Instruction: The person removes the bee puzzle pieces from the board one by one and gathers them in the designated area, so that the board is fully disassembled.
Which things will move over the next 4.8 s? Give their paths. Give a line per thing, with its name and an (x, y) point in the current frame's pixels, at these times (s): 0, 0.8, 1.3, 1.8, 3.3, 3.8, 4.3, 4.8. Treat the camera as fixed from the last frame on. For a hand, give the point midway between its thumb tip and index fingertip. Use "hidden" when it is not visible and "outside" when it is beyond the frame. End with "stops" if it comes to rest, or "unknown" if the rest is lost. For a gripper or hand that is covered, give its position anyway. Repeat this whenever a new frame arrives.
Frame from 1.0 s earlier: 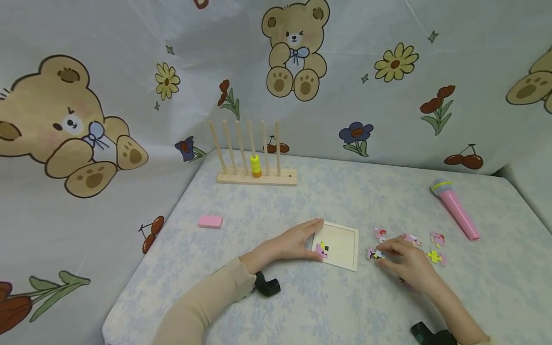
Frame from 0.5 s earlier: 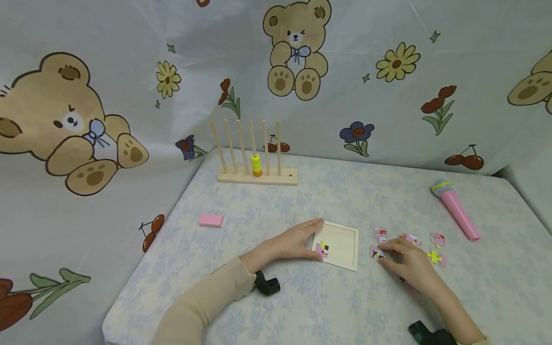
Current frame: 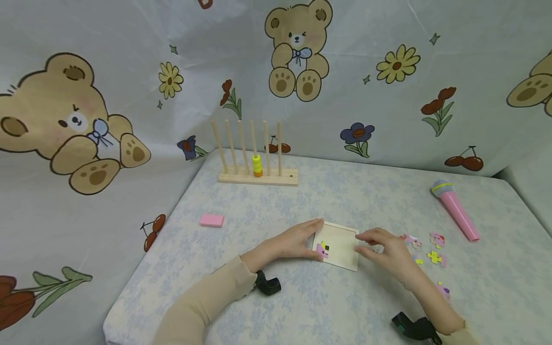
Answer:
pink and yellow corner puzzle piece: (323, 250) (323, 249) (323, 249) (322, 249) (322, 248) (322, 249) (321, 247) (333, 241)
right hand: (360, 245) (331, 251) (331, 252) (330, 253) (330, 251) (330, 252) (329, 251) (340, 247)

